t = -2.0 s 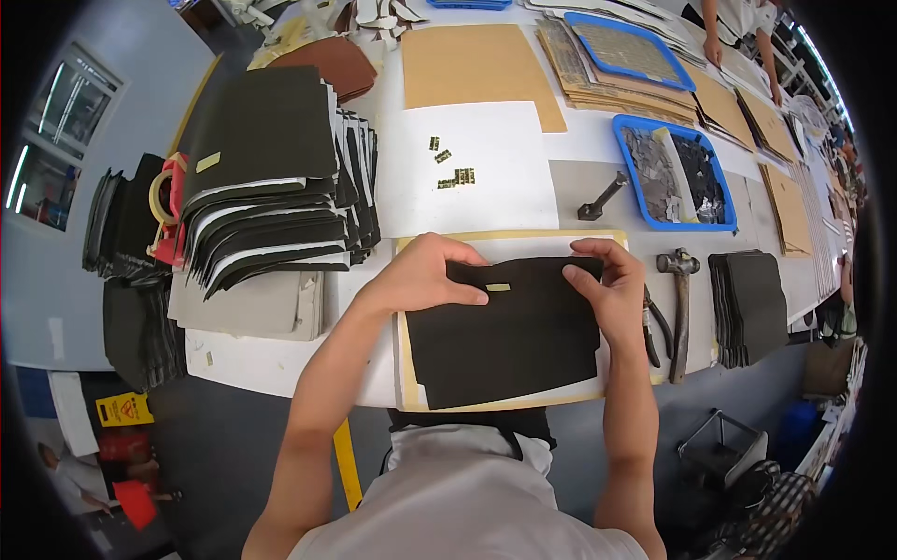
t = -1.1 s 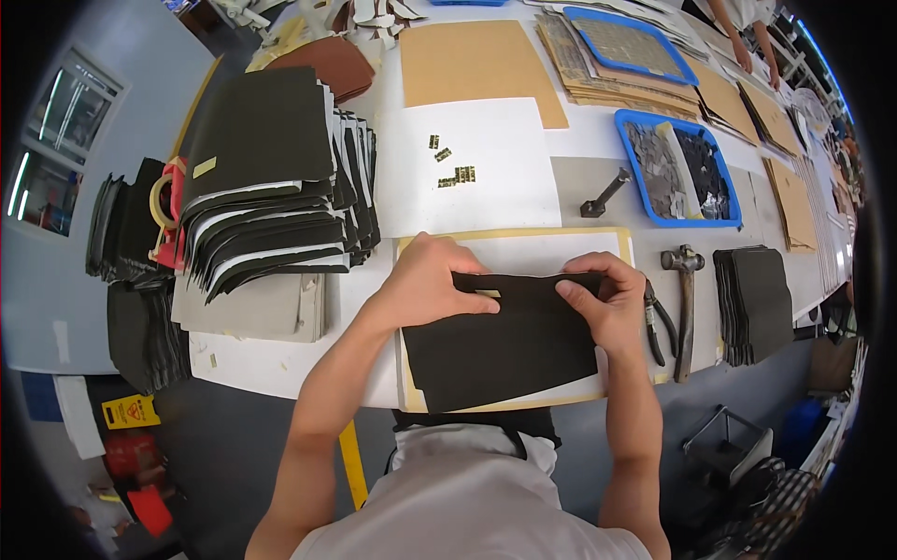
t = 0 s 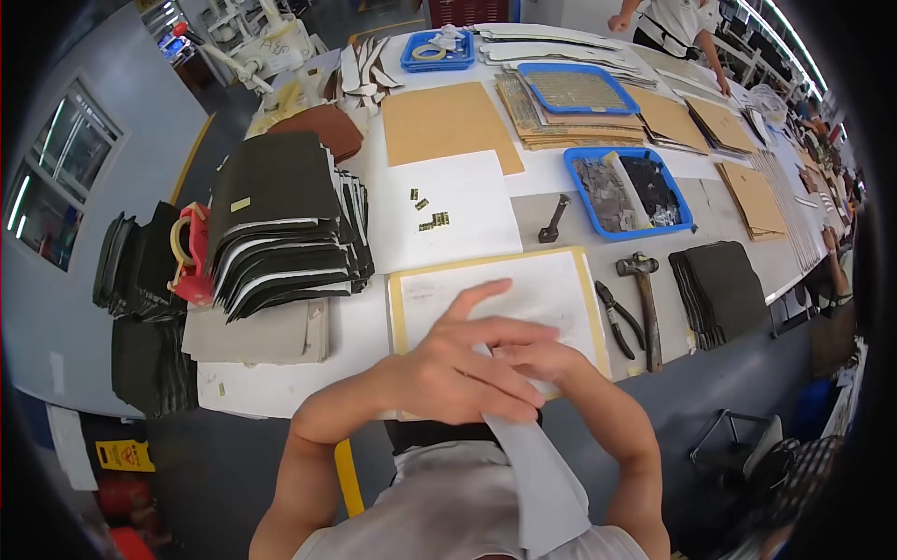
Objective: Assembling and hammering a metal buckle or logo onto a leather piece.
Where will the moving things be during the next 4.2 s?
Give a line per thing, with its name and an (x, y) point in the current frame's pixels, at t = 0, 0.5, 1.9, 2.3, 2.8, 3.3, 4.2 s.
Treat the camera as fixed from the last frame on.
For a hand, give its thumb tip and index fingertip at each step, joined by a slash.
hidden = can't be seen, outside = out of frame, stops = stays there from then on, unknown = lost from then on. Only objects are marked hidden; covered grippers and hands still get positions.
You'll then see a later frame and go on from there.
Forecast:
black leather panel with grey backing and gold logo: (540, 469) (492, 344) stops
small grey metal backing plate: hidden hidden hidden hidden (578, 236) (514, 280) (493, 297)
left hand: (512, 405)/(525, 420) (431, 296)/(436, 277) (482, 330)/(484, 302) (480, 324)/(480, 294) (483, 325)/(481, 301) (486, 324)/(481, 301) (477, 316)/(477, 300)
right hand: (491, 357)/(465, 345) (556, 321)/(559, 308) (581, 200)/(584, 201) (591, 194)/(594, 185) (579, 236)/(571, 215) (519, 280)/(516, 268) (504, 302)/(499, 287)

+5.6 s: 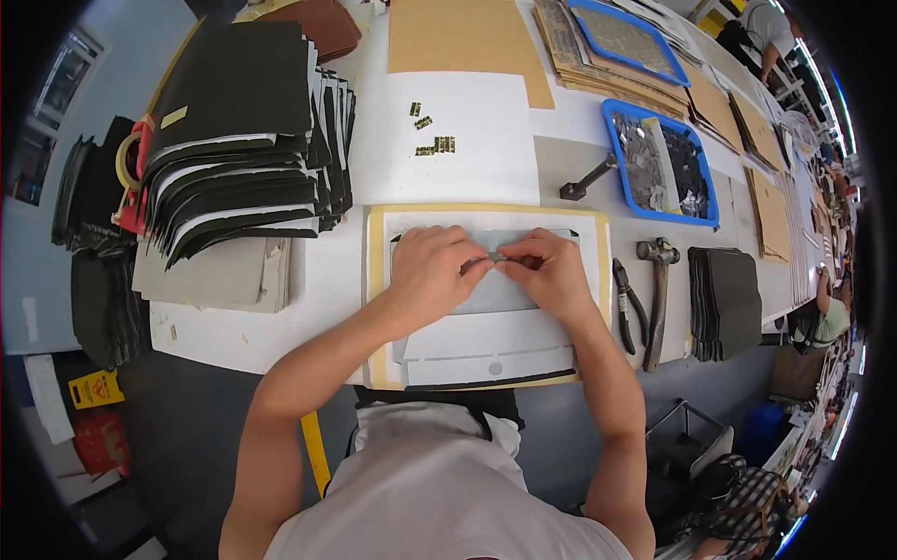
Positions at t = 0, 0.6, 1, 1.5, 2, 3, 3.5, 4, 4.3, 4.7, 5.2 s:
small black adhesive patch: hidden hidden hidden hidden (521, 244) (499, 256) (502, 255) (504, 256) hidden hidden hidden
dark metal punch tool: (589, 178) (589, 178) (589, 178) (589, 178) (589, 178) (589, 178) (589, 178) (584, 182) (520, 239) (506, 246) (506, 241)
left hand: (485, 265)/(477, 260) (477, 265)/(474, 255) (482, 261)/(479, 253) (489, 264)/(486, 257) (487, 269)/(490, 253) (484, 263)/(486, 256) (490, 263)/(486, 257) (494, 265)/(490, 259) (495, 268)/(493, 249) (489, 268)/(489, 251) (486, 268)/(487, 254)
right hand: (504, 266)/(503, 252) (544, 255)/(543, 247) (686, 198)/(690, 192) (699, 183)/(697, 185) (533, 243)/(526, 237) (513, 253)/(513, 247) (518, 254)/(520, 250) (581, 190)/(580, 180) (524, 245)/(524, 235) (511, 253)/(510, 245) (514, 262)/(505, 239)

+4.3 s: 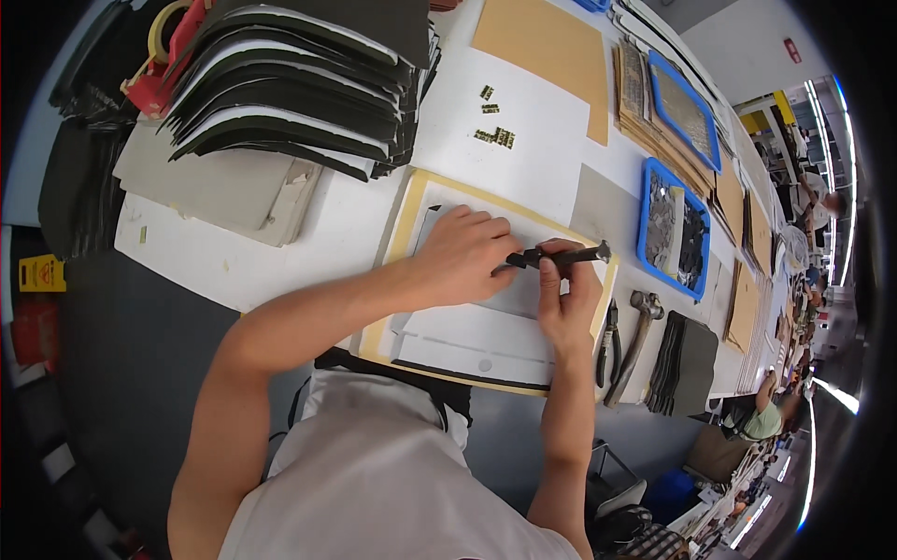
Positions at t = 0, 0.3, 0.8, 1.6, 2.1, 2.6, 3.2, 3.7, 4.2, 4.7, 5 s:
dark metal punch tool: (563, 256) (546, 258) (544, 253) (543, 252) (533, 247) (541, 246) (541, 251) (545, 255) (547, 258) (539, 261) (530, 247)
ball-peen hammer: (638, 340) (638, 340) (638, 340) (638, 340) (638, 340) (629, 334) (634, 295) (785, 336) (689, 290) (619, 296) (659, 295)
right hand: (545, 259)/(548, 250) (529, 262)/(532, 254) (526, 271)/(528, 247) (522, 277)/(533, 224) (529, 281)/(551, 224) (616, 361)/(629, 346) (630, 359)/(644, 348) (705, 372)/(709, 358) (670, 371)/(676, 361) (648, 366)/(659, 367) (648, 346)/(650, 351)

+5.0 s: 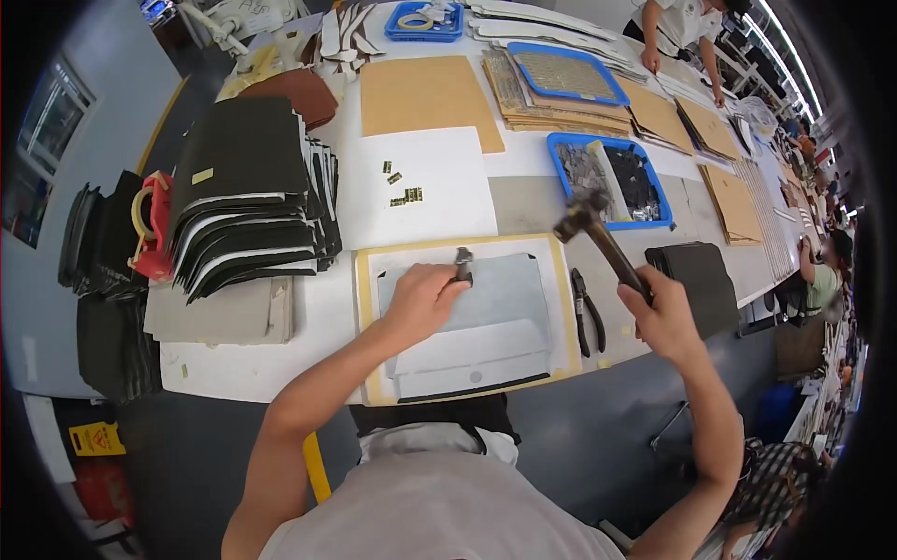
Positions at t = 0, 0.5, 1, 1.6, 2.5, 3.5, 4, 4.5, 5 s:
black leather panel with grey backing and gold logo: (467, 328) (467, 328) (467, 328) (467, 328) (467, 328) (467, 328) (467, 328) (479, 323) (474, 303)
dark metal punch tool: (464, 266) (515, 257) (489, 201) (526, 195) stops
ball-peen hammer: (605, 245) (624, 291) stops
black-handled pliers: (586, 309) (584, 310) (591, 306) (533, 288) (531, 282) (525, 284) (526, 286) (599, 294) hidden
left hand: (466, 287)/(463, 276) (504, 281)/(493, 273) (494, 220)/(492, 212) (515, 218)/(512, 194) (500, 402)/(500, 339) (503, 399)/(501, 338) (501, 398)/(501, 336) (470, 383)/(484, 354) (394, 263)/(400, 252)
right hand: (620, 294)/(629, 297) (588, 336)/(602, 307) (596, 336)/(606, 308) (561, 293)/(556, 282) (558, 282)/(554, 276) (550, 285)/(542, 277) (549, 287)/(548, 282) (602, 310)/(613, 286) (488, 397)/(485, 369)

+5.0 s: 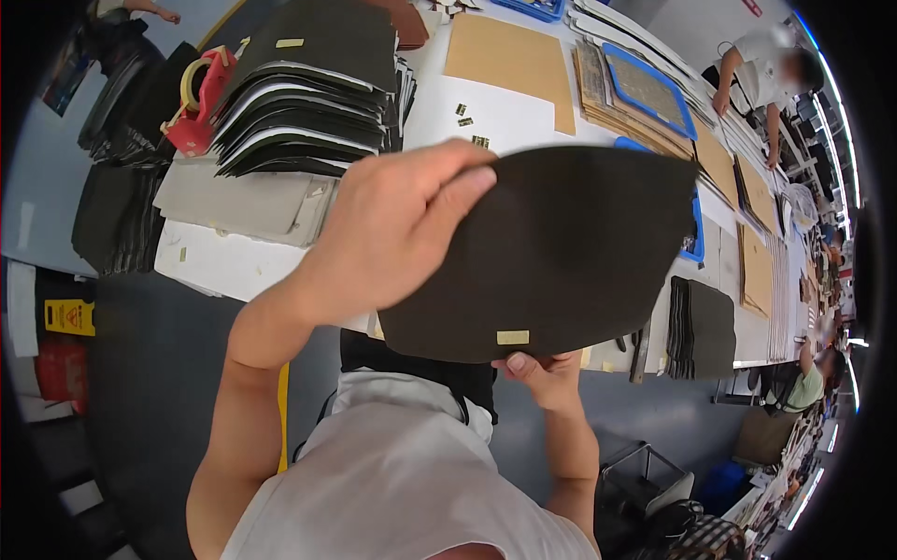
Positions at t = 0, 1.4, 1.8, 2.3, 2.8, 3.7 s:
black leather panel with grey backing and gold logo: (540, 252) (503, 317) (328, 373) outside (315, 46) (315, 46)
left hand: (478, 183)/(482, 177) (472, 269)/(466, 263) (255, 327)/(273, 304) outside (250, 120)/(257, 54) (490, 327)/(519, 284)
right hand: (504, 361)/(508, 331) (498, 382)/(494, 355) (497, 273)/(534, 229) (380, 397)/(349, 376) (545, 373)/(538, 355) (692, 380)/(696, 369)

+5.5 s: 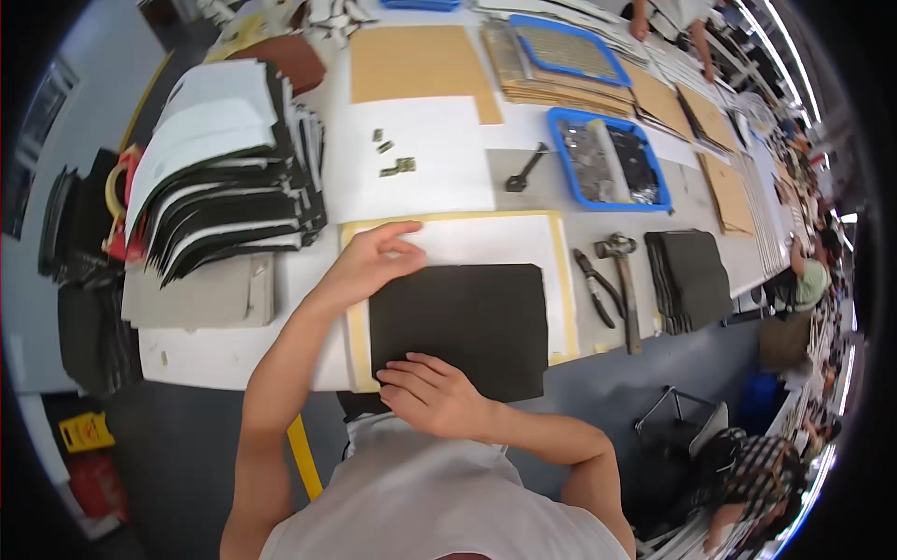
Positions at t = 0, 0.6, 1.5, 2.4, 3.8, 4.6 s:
plain black leather panel: (460, 330) (429, 339) (436, 336) (440, 335) (439, 344) (421, 328)
small gold logo plate: hidden hidden (414, 164) (432, 176) (458, 189) (462, 239)
left hand: (398, 230)/(409, 226) (399, 290)/(393, 271) (442, 287)/(427, 278) (443, 288)/(431, 278) (445, 307)/(440, 293) (418, 279)/(417, 269)
right hand: (395, 398)/(396, 390) (431, 306)/(426, 299) (423, 162)/(423, 157) (438, 184)/(437, 173) (461, 171)/(462, 165) (461, 244)/(463, 233)

